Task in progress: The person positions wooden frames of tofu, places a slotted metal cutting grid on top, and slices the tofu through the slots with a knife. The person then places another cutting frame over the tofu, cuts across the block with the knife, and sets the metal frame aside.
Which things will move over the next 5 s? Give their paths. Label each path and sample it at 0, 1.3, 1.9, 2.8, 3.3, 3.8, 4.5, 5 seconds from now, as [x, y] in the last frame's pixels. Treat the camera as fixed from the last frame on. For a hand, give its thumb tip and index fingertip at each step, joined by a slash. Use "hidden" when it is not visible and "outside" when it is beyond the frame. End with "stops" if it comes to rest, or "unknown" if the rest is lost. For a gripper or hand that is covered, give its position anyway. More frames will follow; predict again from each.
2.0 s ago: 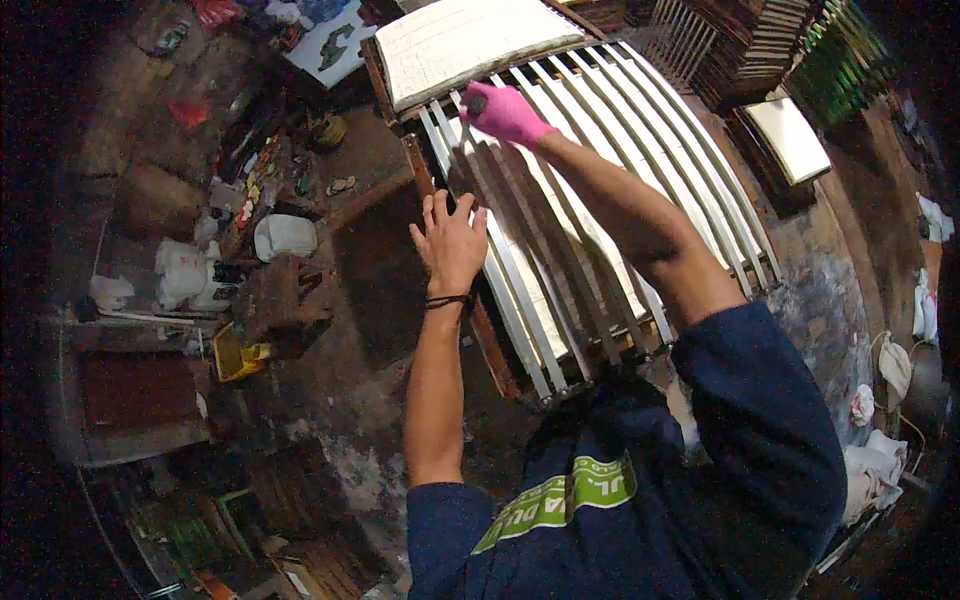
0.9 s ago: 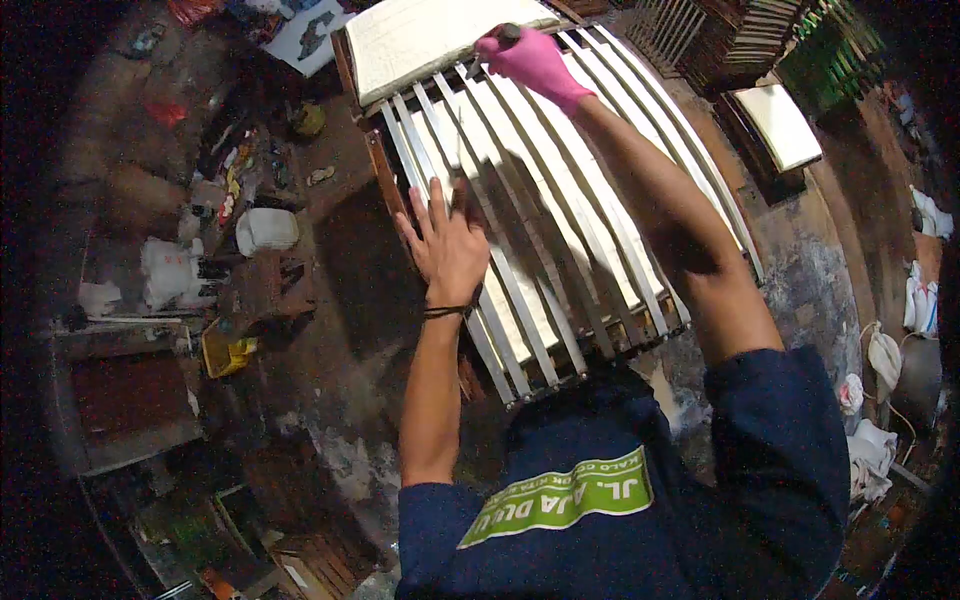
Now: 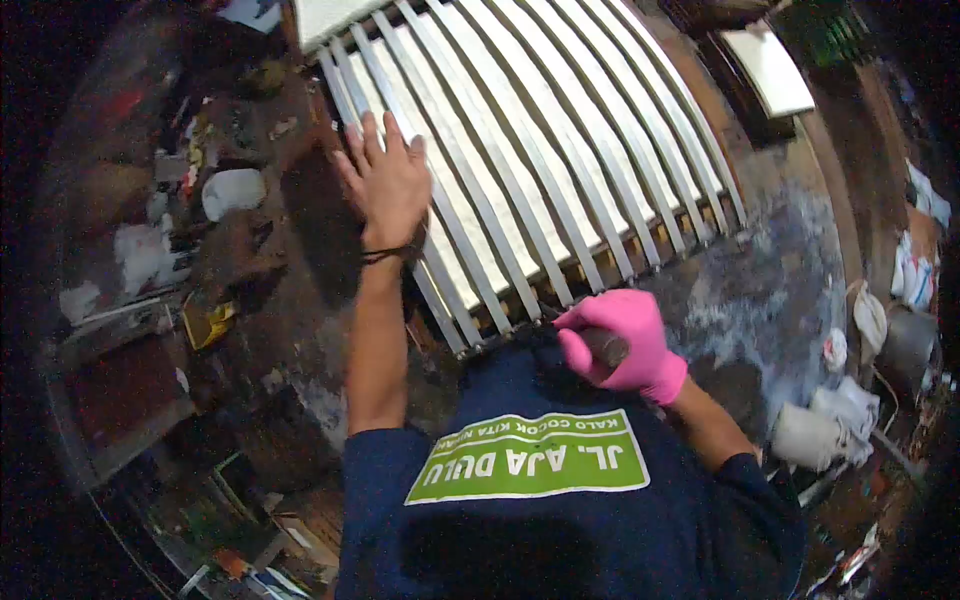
slotted metal cutting grid: [525, 150] [517, 139] [518, 119] [516, 128] [521, 113] [532, 121] [528, 113] [541, 119]
dark-handled knife: [588, 336] [646, 280] [459, 12] outside [554, 81] [732, 246] [569, 46] [748, 208]
left hand: [418, 138]/[386, 110] [446, 144]/[423, 110] stops
right hand: [563, 336]/[570, 325] [606, 256]/[621, 255] [442, 9]/[451, 4] outside [540, 87]/[545, 74] [709, 233]/[713, 223] [554, 50]/[559, 44] [728, 196]/[732, 189]

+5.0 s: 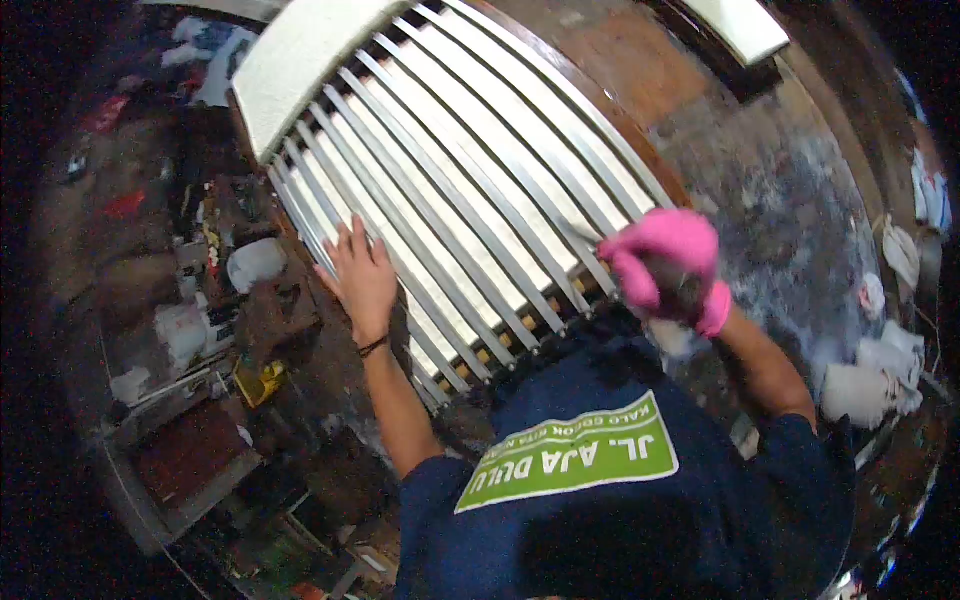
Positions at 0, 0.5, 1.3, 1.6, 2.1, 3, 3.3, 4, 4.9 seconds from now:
slotted metal cutting grid: [458, 187] [456, 188] [454, 188] [448, 187] [464, 185] [454, 176] [455, 178] [447, 194] [670, 206]
dark-handled knife: [630, 261] [383, 25] [633, 110] outside [587, 178] outside [517, 60] [723, 228] [796, 310]
right hand: [602, 255]/[606, 246] [363, 33]/[380, 28] [613, 110]/[608, 103] outside [572, 192]/[572, 171] outside [499, 68]/[501, 56] [715, 223]/[719, 211] [784, 318]/[792, 305]

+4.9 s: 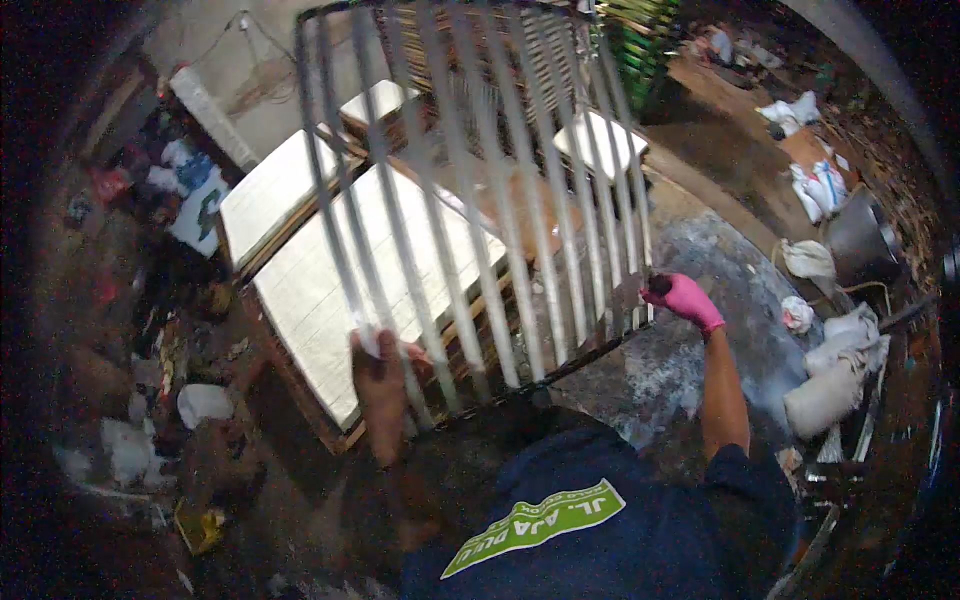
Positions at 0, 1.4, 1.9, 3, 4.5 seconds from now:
slotted metal cutting grid: [487, 210] [682, 192] [594, 120] [498, 91] [409, 206]
dark-handled knife: [657, 286] [699, 167] [619, 119] [564, 83] hidden
left hand: [384, 329]/[389, 336] [553, 338]/[551, 347] [512, 218]/[501, 220] [505, 108]/[499, 112] [423, 221]/[420, 228]
right hand: [647, 295]/[655, 289] [692, 169]/[697, 164] [615, 120]/[620, 118] [561, 89]/[550, 86] [560, 137]/[560, 139]

